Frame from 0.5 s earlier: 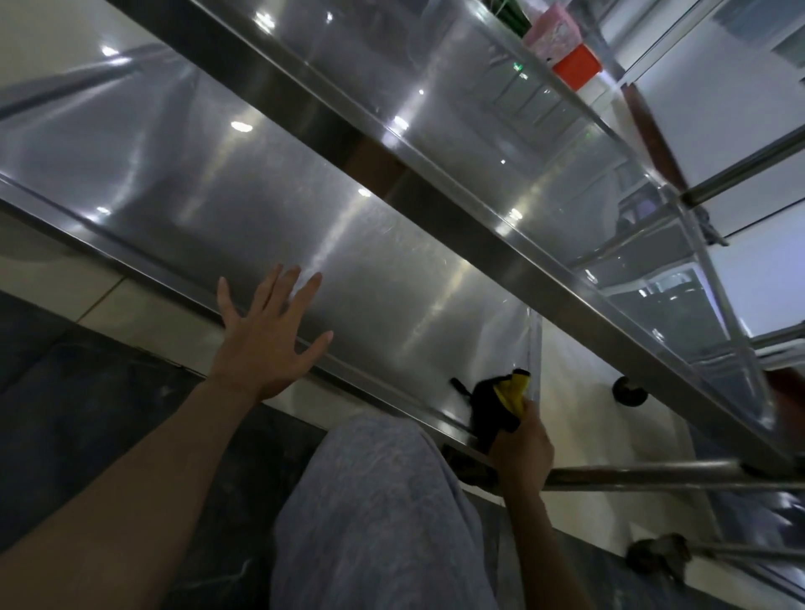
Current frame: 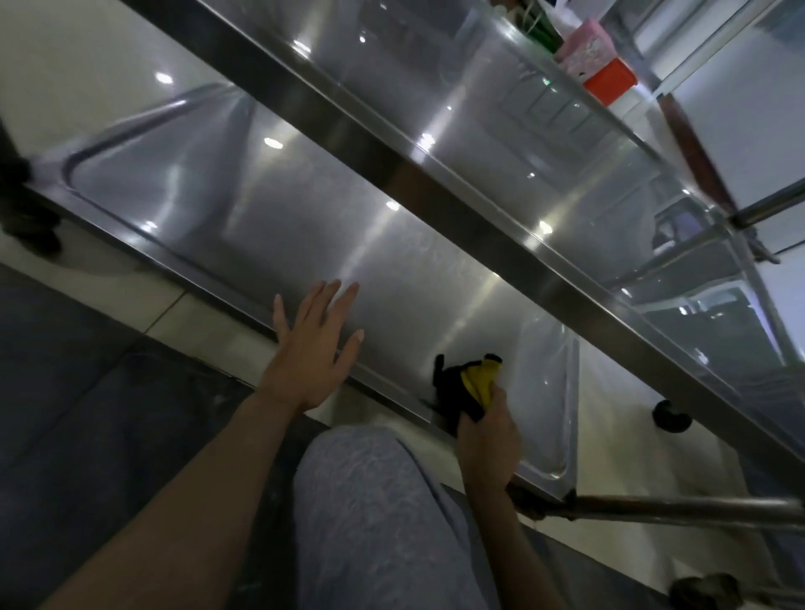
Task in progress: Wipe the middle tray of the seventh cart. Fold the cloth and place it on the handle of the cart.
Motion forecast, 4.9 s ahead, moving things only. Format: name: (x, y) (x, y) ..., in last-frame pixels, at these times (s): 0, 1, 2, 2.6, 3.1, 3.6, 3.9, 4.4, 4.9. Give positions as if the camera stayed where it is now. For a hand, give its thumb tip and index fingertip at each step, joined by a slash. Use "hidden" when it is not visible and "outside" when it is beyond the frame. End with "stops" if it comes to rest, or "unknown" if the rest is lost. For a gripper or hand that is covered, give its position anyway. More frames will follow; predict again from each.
yellow and black cloth: (467, 390) (387, 369) (211, 273) (77, 192) (136, 238) (185, 320) (12, 220) hidden hidden
left hand: (358, 328)/(352, 283) (214, 279)/(193, 245) outside outside outside outside unknown
right hand: (465, 413)/(487, 392) (384, 388)/(393, 346) (244, 300)/(220, 248) (78, 213)/(77, 185) (164, 260)/(147, 223) (224, 342)/(193, 302) (161, 290)/(9, 165) unknown

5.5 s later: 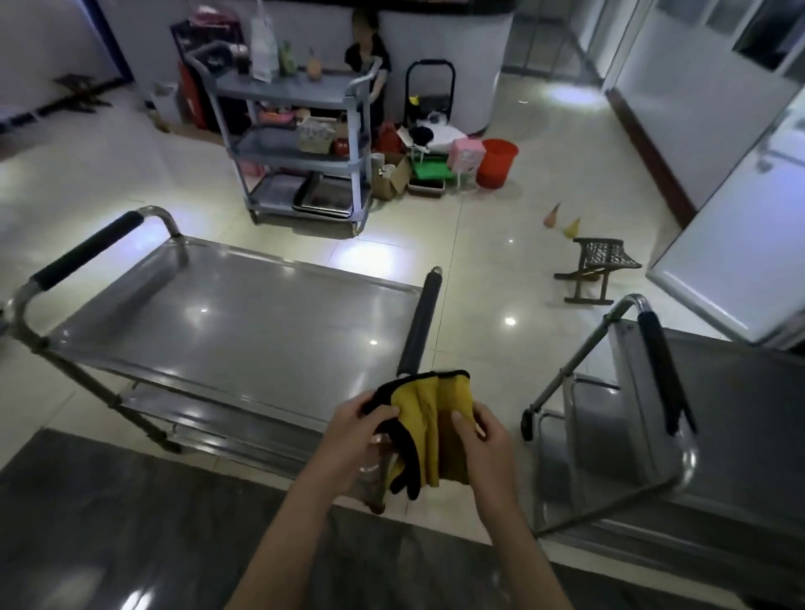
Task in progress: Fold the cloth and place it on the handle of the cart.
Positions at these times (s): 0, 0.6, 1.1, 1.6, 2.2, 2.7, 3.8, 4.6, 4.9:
yellow and black cloth: (424, 428) (448, 281) (438, 210) (413, 177) (347, 202) (297, 238) (374, 226) (426, 293) (425, 322)
left hand: (395, 412)/(401, 403) (431, 264)/(434, 259) (417, 197)/(426, 196) (387, 163)/(395, 171) (334, 202)/(328, 210) (302, 257)/(298, 266) (383, 231)/(371, 237) (450, 287)/(457, 302) (447, 338)/(467, 369)
right hand: (455, 411)/(448, 405) (471, 269)/(470, 265) (432, 202)/(433, 194) (405, 165)/(405, 171) (330, 190)/(334, 194) (267, 215)/(270, 220) (371, 217)/(371, 232) (387, 297)/(390, 302) (405, 297)/(396, 301)

